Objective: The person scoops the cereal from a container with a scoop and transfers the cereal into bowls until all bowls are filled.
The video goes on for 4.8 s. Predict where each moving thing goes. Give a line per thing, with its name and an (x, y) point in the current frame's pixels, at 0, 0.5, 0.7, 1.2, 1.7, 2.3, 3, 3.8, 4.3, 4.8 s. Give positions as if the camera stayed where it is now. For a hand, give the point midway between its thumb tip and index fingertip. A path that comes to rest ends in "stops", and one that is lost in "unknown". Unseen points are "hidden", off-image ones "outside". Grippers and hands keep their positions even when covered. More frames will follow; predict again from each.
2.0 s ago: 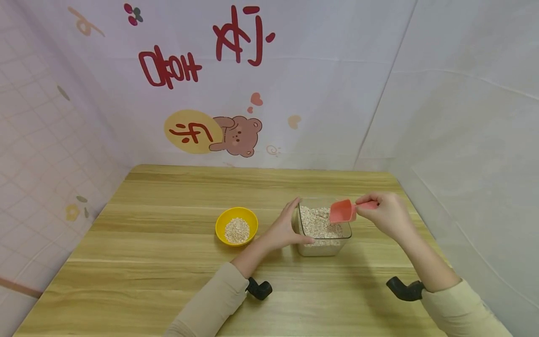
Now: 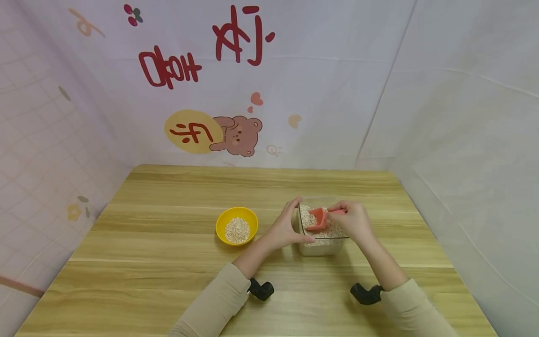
pink plastic scoop: (323, 218) (321, 216) (323, 215) (328, 213) (332, 214) (330, 210) (311, 208) (283, 209) (271, 208) (265, 208)
left hand: (310, 217) (310, 217) (310, 217) (310, 217) (309, 217) (300, 214) (272, 214) (239, 218) (231, 222) (229, 226)
right hand: (329, 214) (329, 213) (331, 214) (340, 213) (345, 214) (345, 211) (326, 210) (297, 210) (284, 206) (274, 205)

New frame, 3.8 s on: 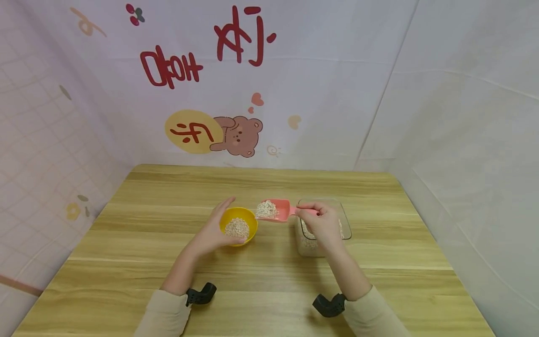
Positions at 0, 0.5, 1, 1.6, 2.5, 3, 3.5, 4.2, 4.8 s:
pink plastic scoop: (283, 210) (271, 208) (265, 208) (261, 211) (257, 212) (255, 211) (257, 211) (260, 210) (270, 209)
left hand: (240, 219) (231, 223) (230, 226) (230, 227) unknown
right hand: (297, 210) (284, 206) (274, 205) (268, 208) (262, 209) (259, 207) (261, 207) (267, 207) (283, 206)

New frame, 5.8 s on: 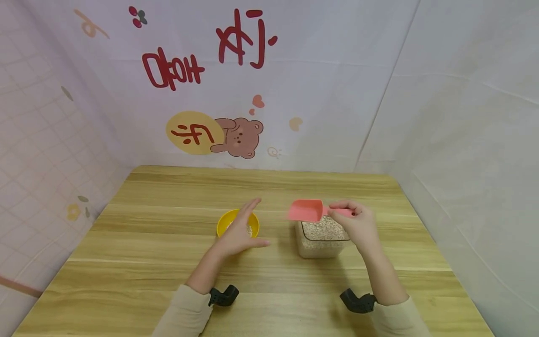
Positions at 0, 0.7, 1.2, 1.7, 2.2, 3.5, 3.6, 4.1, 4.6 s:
pink plastic scoop: (315, 210) (338, 214) (344, 215) (349, 213) (348, 215) (330, 223) (330, 223) (329, 223) (326, 222)
left hand: (267, 219) (293, 224) (304, 223) (308, 221) unknown
right hand: (330, 210) (354, 213) (356, 214) (362, 213) (359, 214) (336, 222) (336, 222) (335, 220) (332, 218)

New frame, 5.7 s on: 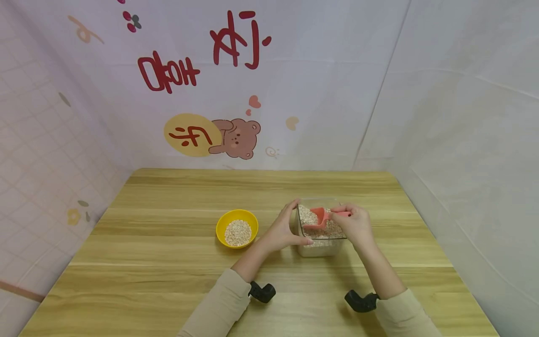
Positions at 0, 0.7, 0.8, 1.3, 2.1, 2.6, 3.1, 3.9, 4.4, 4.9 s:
pink plastic scoop: (323, 218) (331, 214) (332, 214) (334, 214) (323, 206) (305, 206) (290, 207) (270, 210) (263, 213) (259, 215)
right hand: (331, 215) (344, 214) (345, 215) (347, 214) (337, 206) (320, 206) (304, 206) (284, 207) (274, 210) (267, 212)

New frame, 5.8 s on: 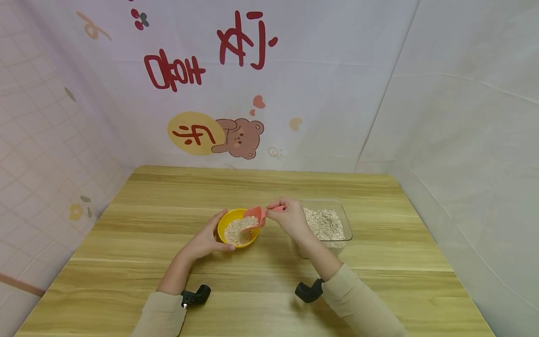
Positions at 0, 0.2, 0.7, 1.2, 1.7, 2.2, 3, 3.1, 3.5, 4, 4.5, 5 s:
pink plastic scoop: (260, 216) (260, 216) (261, 214) (261, 210) (262, 213) (265, 213) (281, 211) (285, 211) (301, 210) (321, 211) (335, 214) (342, 213)
right hand: (266, 213) (266, 212) (267, 210) (268, 207) (270, 209) (276, 209) (297, 209) (301, 209) (318, 209) (338, 211) (350, 214) (357, 213)

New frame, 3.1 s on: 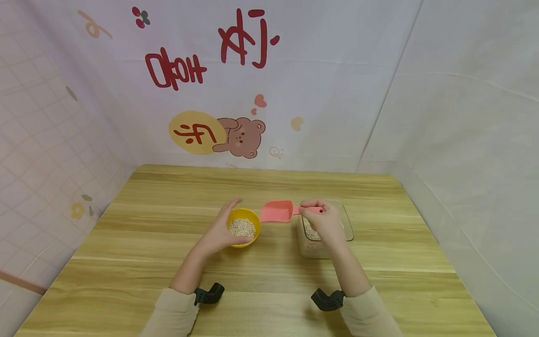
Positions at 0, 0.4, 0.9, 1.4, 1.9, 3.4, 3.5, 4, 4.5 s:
pink plastic scoop: (286, 211) (303, 210) (322, 211) (336, 214) (344, 214) (339, 219) (338, 221) (334, 223) (332, 222)
left hand: (247, 219) (260, 219) (282, 223) (298, 226) (305, 225) (312, 220) unknown
right hand: (302, 209) (319, 209) (339, 211) (351, 214) (358, 213) (347, 216) (345, 217) (341, 221) (337, 218)

